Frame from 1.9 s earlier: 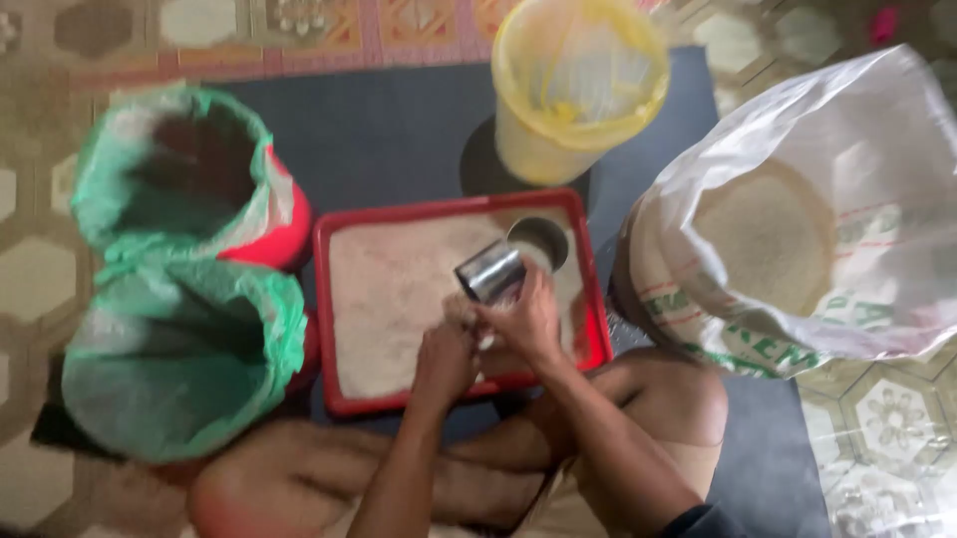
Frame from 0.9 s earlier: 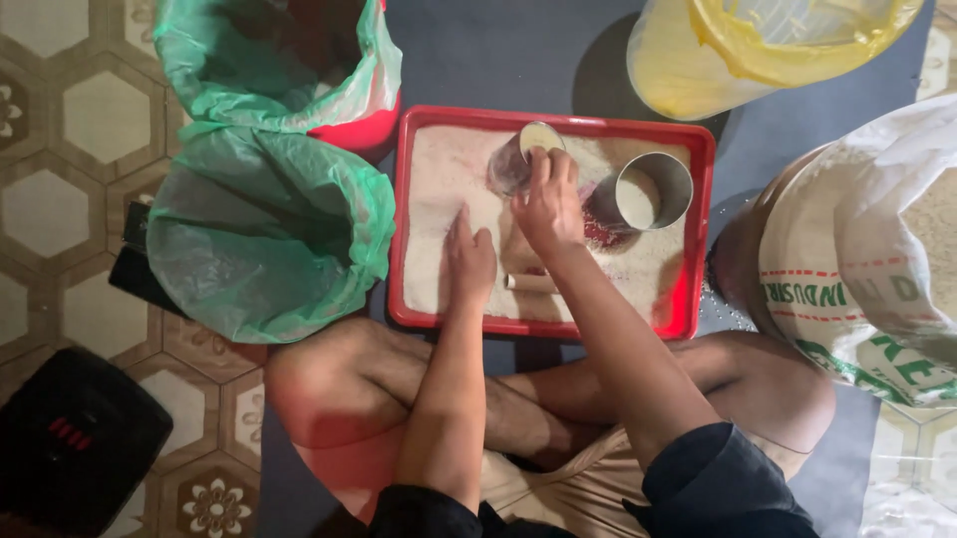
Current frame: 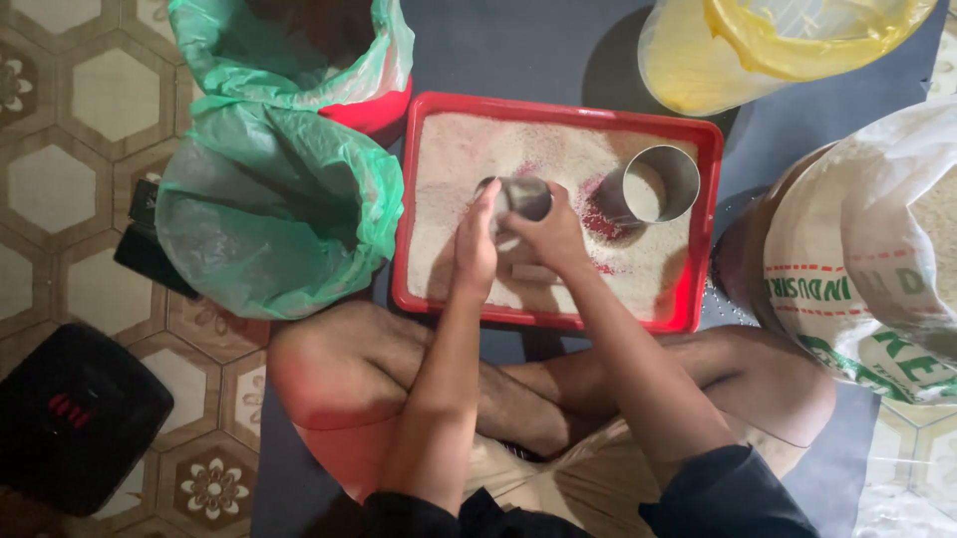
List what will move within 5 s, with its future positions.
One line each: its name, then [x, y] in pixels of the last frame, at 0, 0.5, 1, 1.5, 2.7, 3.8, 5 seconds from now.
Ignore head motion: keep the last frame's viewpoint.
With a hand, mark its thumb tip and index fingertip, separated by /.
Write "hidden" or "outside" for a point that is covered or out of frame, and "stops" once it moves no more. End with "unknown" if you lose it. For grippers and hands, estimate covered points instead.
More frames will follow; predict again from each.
small steel measuring cup: [517, 200] [698, 188] [742, 188] [621, 206] [690, 184] [589, 225] [577, 227]
short white plastic pipe: [541, 273] [541, 273] [541, 273] [541, 273] [541, 273] [511, 212] [529, 296]
left hand: [486, 202]/[499, 182] [513, 221]/[512, 208] [501, 243]/[460, 217] [500, 244]/[450, 224] [535, 230]/[537, 204] [514, 246]/[495, 236] [538, 299]/[529, 276]
right hand: [494, 216]/[538, 177] [696, 207]/[744, 183] [693, 220]/[791, 177] [585, 252]/[665, 193] [645, 206]/[744, 167] [618, 223]/[617, 210] [668, 221]/[668, 217]

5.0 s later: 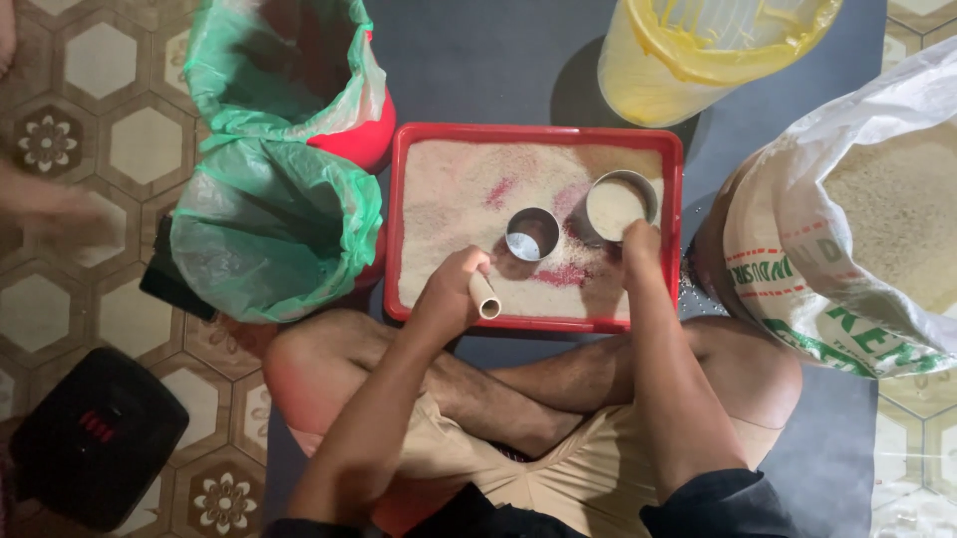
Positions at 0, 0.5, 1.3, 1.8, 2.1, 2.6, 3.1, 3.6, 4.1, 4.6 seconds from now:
large steel measuring cup: [618, 208] [627, 205] [611, 189] [597, 189] [595, 188] [598, 186] [600, 183] stops
short white plastic pipe: [481, 291] [481, 263] [490, 262] [501, 278] stops
left hand: [494, 297]/[483, 275] [497, 259]/[489, 251] [495, 262]/[499, 250] [505, 278]/[512, 264] [507, 276]/[516, 260] [502, 277]/[510, 262] stops
right hand: [628, 228]/[632, 226] [630, 233]/[629, 229] [603, 216]/[646, 192] [568, 234]/[653, 193] [564, 237]/[653, 192] [567, 239]/[656, 189] [567, 240]/[660, 186] [562, 234]/[670, 186] [568, 237]/[666, 185] [571, 238]/[668, 183]

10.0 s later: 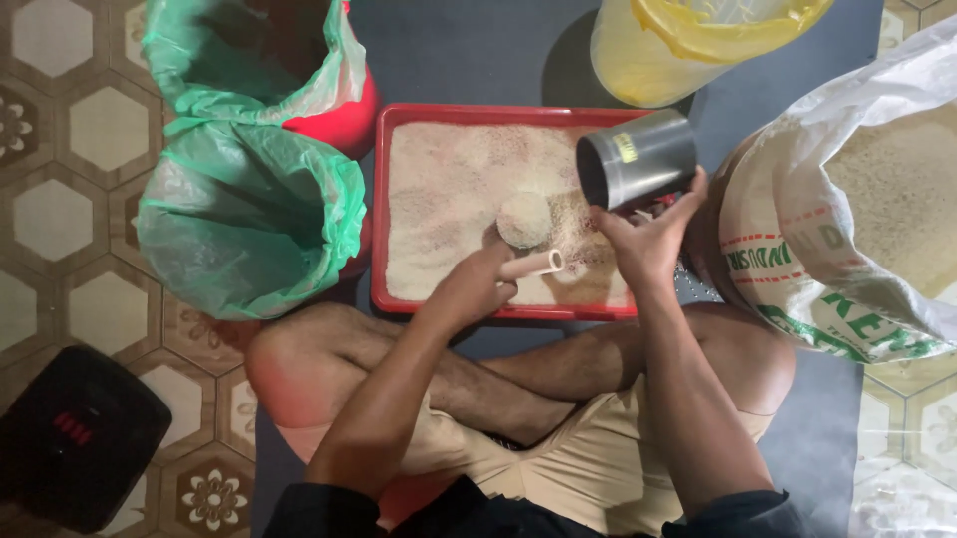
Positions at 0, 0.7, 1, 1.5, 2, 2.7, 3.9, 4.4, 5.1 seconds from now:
small steel measuring cup: [523, 221] [523, 221] [523, 221] [523, 221] [523, 221] [520, 219] [214, 208] [227, 210] [257, 197]
large steel measuring cup: [637, 160] [631, 160] [635, 161] [636, 162] [636, 161] [634, 157] [622, 179] stops
short white plastic pipe: [526, 266] [530, 246] [521, 231] [496, 206] [520, 227] [537, 269] stops
left hand: [517, 289]/[509, 265] [521, 275]/[501, 277] [517, 257]/[499, 254] [496, 244]/[478, 245] [516, 260]/[499, 255] [524, 259]/[483, 195] [253, 218]/[143, 190] [206, 205]/[157, 193] [209, 182]/[220, 182]
right hand: [595, 213]/[699, 172] [595, 207]/[698, 169] [600, 207]/[704, 173] [604, 204]/[707, 168] [602, 205]/[705, 167] [595, 202]/[696, 164] [595, 212]/[672, 175] stops

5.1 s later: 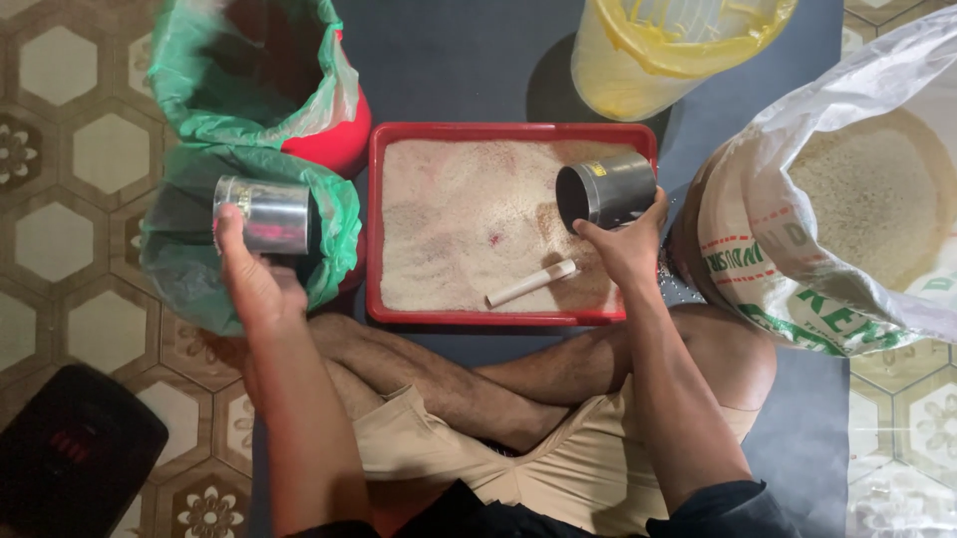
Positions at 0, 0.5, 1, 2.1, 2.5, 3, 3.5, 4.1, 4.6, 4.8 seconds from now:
small steel measuring cup: [265, 217] [266, 210] [263, 208] [261, 209] [260, 209] [266, 206] [296, 209] [453, 238] [486, 249] [493, 244]
large steel measuring cup: [606, 191] [606, 195] [606, 193] [606, 193] [607, 194] [608, 195] [614, 194] [618, 199] [546, 227] [554, 224]
left hand: [220, 203]/[230, 203] [221, 195]/[230, 196] [215, 199]/[228, 196] [203, 205]/[229, 197] [204, 203]/[231, 198] [205, 204]/[232, 203] [231, 195]/[255, 196] [447, 217]/[426, 226] [511, 270]/[457, 226] [522, 256]/[469, 228]
right hand: [574, 226]/[653, 187] [572, 229]/[653, 188] [573, 226]/[653, 188] [575, 226]/[654, 188] [575, 226]/[653, 188] [577, 225]/[657, 190] [581, 221]/[666, 191] [580, 228]/[662, 194] [523, 274]/[592, 209] [534, 262]/[597, 205]

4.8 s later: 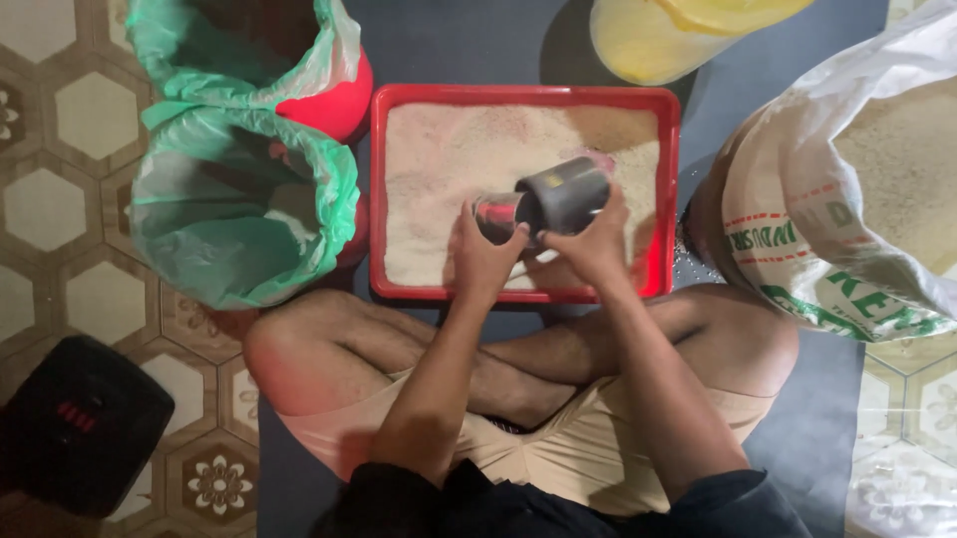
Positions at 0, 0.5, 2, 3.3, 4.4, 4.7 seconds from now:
small steel measuring cup: [498, 217] [492, 196] [453, 178] [448, 220] [581, 222] [535, 229]
large steel measuring cup: [564, 196] [629, 160] [589, 158] [581, 161] stops
left hand: [529, 231]/[471, 199] [517, 203]/[456, 176] [492, 182]/[414, 167] [488, 235]/[413, 197] [440, 237]/[393, 236] [465, 232]/[441, 228]
right hand: [541, 237]/[610, 176] [587, 187]/[681, 159] [574, 166]/[634, 165] [589, 174]/[591, 189] [556, 240]/[605, 198] [514, 258]/[554, 216]

